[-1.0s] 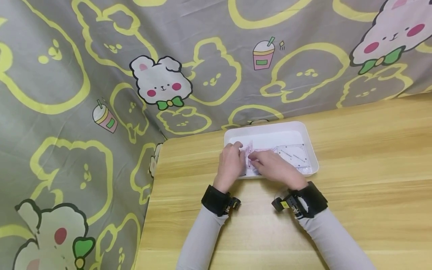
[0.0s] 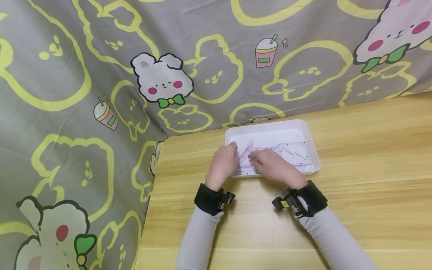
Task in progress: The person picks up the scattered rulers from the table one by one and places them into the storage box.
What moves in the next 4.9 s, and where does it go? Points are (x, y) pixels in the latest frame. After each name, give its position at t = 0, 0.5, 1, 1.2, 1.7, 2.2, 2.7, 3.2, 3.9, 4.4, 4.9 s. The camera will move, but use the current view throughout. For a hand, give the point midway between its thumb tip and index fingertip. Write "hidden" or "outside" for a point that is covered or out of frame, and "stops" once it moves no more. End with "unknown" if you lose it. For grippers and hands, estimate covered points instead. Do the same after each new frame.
clear plastic protractor: hidden hidden hidden hidden hidden (292, 203) (292, 203) (303, 206) (298, 208) (296, 205) (292, 178)
left hand: (242, 152) (244, 154) (244, 155) (244, 156) (246, 152) (244, 155) (296, 179) (302, 208) (300, 208) (300, 206) (289, 171)
right hand: (255, 160) (255, 161) (255, 161) (255, 161) (256, 158) (269, 147) (294, 155) (309, 186) (306, 205) (304, 204) (302, 170)

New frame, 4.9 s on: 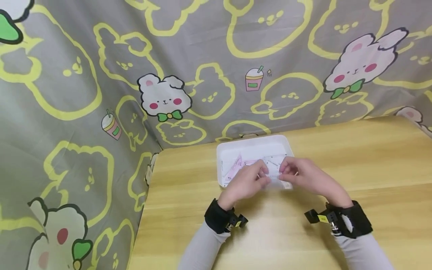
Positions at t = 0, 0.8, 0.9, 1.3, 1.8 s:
clear plastic protractor: (275, 178) (254, 146) (253, 145) (251, 145) (256, 147)
left hand: (273, 177) (250, 145) (250, 144) (247, 147) (251, 149)
right hand: (284, 176) (270, 145) (269, 144) (267, 146) (271, 146)

